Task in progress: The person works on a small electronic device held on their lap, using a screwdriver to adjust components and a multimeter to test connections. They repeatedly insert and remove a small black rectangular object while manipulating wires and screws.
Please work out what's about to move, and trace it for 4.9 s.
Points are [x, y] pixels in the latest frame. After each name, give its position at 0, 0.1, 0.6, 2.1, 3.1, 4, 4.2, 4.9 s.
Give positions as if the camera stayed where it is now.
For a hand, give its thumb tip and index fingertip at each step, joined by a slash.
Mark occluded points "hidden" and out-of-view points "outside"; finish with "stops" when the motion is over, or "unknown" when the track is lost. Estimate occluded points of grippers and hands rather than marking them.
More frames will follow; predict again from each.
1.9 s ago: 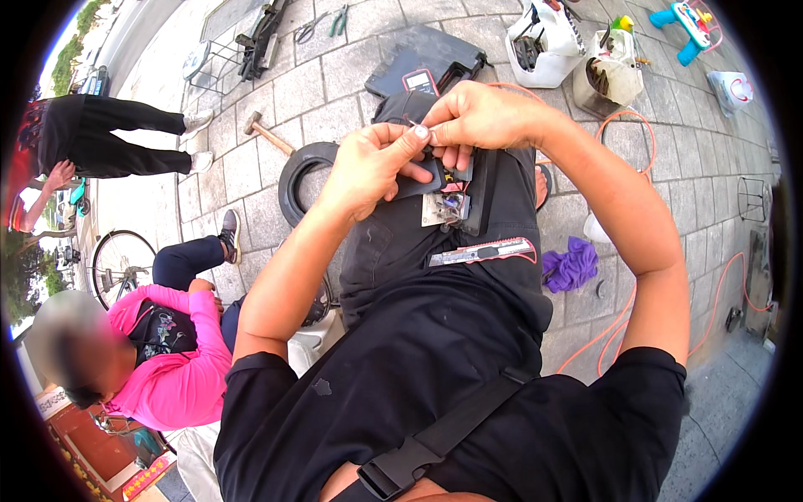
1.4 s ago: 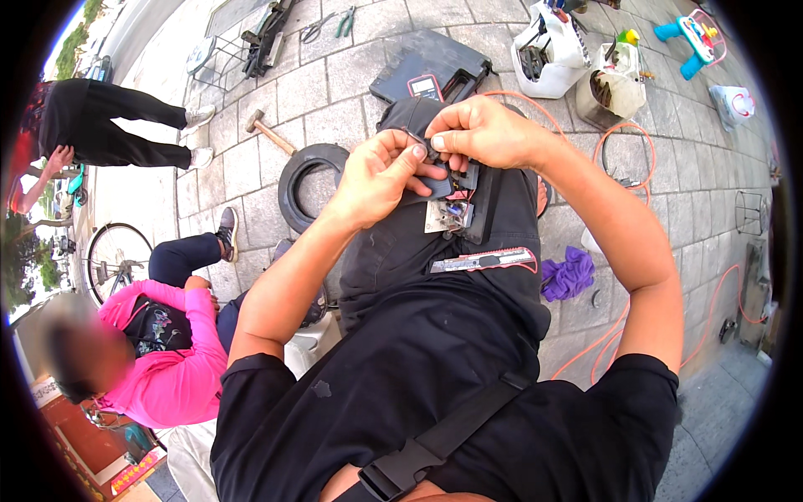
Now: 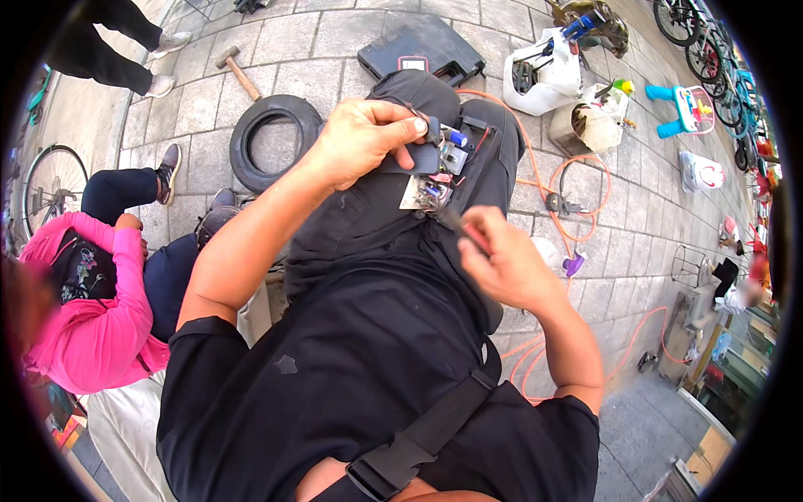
red and silver utility knife: [464, 231] [467, 177] [443, 166] stops
right hand: [466, 245]/[465, 229] [466, 205]/[468, 173] [442, 188]/[446, 144] [453, 191]/[444, 148] [451, 192]/[441, 148] [446, 190]/[434, 147] [447, 191]/[437, 146] [455, 193]/[448, 151]

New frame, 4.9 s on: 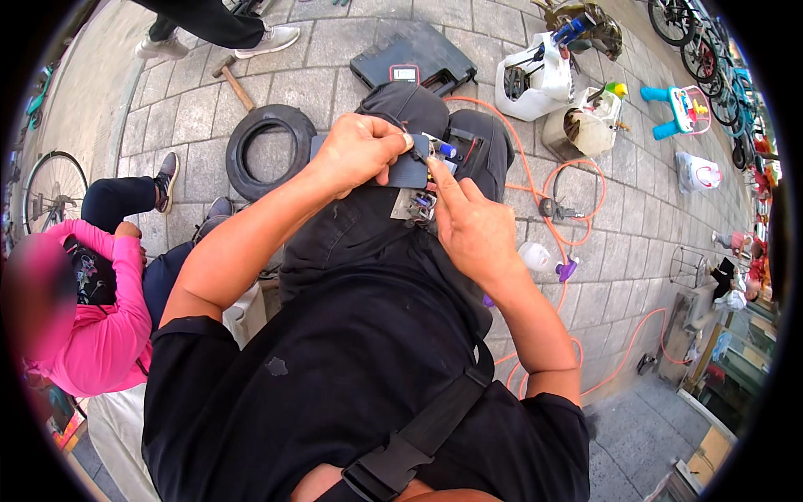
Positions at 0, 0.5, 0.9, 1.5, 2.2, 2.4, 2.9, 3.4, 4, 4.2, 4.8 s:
red and silver utility knife: [430, 172] [431, 172] [433, 175] [438, 176] [433, 172] [432, 172] [433, 177] [437, 177] [433, 274] stops
right hand: [443, 202]/[435, 161] [444, 199]/[436, 164] [436, 197]/[432, 162] [442, 195]/[438, 159] [438, 195]/[433, 158] [439, 197]/[432, 156] [446, 195]/[435, 162] [445, 197]/[440, 164] [437, 187]/[440, 170] [424, 162]/[425, 143] [421, 165]/[422, 153]

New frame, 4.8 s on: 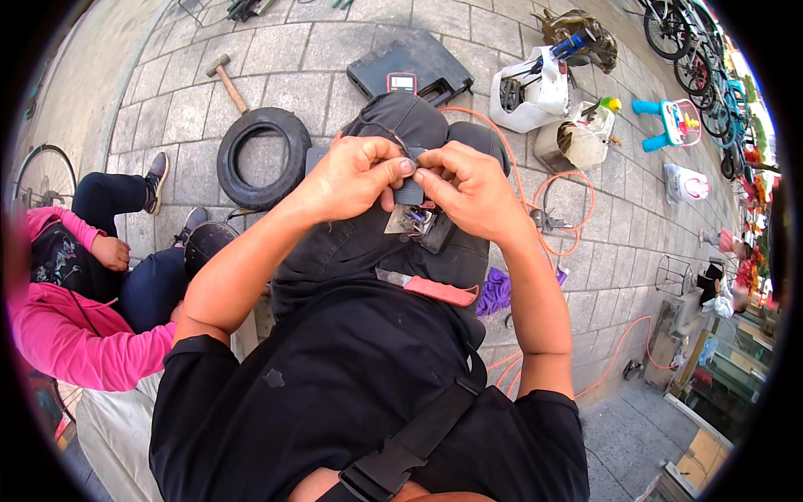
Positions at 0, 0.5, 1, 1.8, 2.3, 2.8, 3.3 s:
left hand: [410, 165]/[402, 178] [414, 172]/[406, 179] [405, 173]/[401, 179] [396, 175]/[391, 180] [399, 174]/[395, 180] [395, 171]/[384, 176] [393, 173]/[387, 177]
right hand: [422, 179]/[423, 167] [426, 178]/[425, 167] [418, 182]/[427, 177] [417, 179]/[416, 168] [417, 182]/[424, 180] [405, 186]/[418, 178] [401, 186]/[419, 181]

